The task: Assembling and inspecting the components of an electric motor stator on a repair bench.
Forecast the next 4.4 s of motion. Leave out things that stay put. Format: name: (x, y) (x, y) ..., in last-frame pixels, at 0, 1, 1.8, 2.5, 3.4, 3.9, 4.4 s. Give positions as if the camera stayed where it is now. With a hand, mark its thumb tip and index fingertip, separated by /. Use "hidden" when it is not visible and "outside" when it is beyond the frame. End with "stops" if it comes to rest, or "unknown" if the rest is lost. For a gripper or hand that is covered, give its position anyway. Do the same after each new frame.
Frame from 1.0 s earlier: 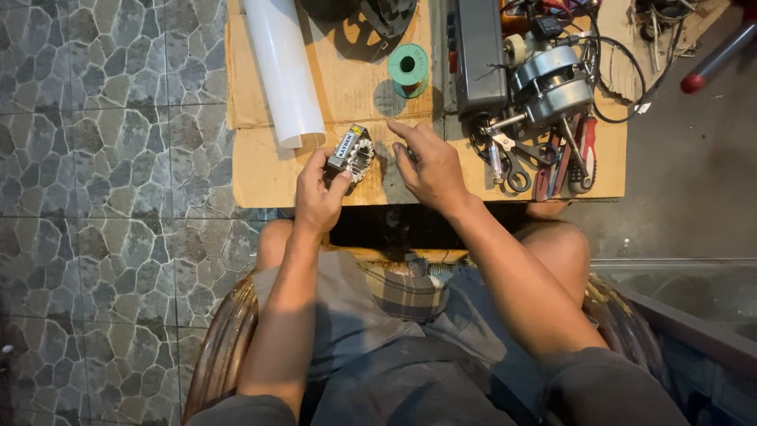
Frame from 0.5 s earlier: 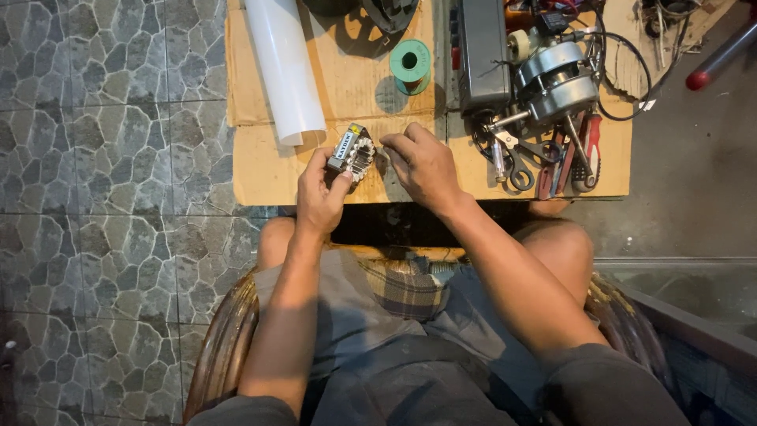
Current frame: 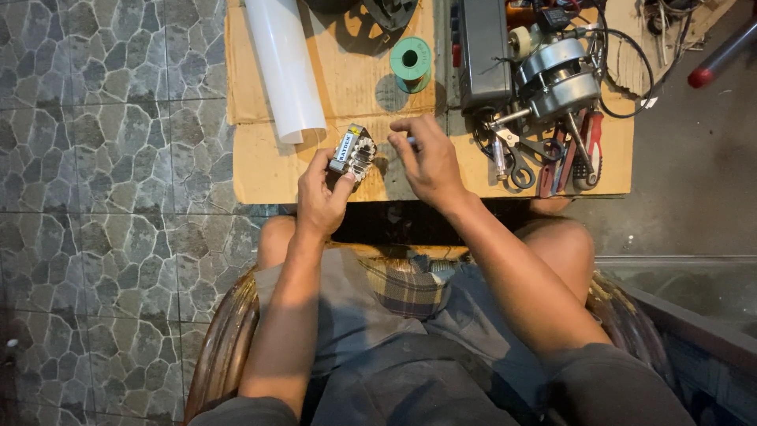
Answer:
small white insulation strip: (412, 141) (377, 156) (381, 157) (373, 164) hidden hidden hidden
right hand: (392, 135)/(392, 127) (383, 158)/(379, 156) (380, 159)/(379, 155) (375, 165)/(375, 162) (373, 170)/(378, 168) (374, 169)/(379, 167) (379, 173)/(382, 171)

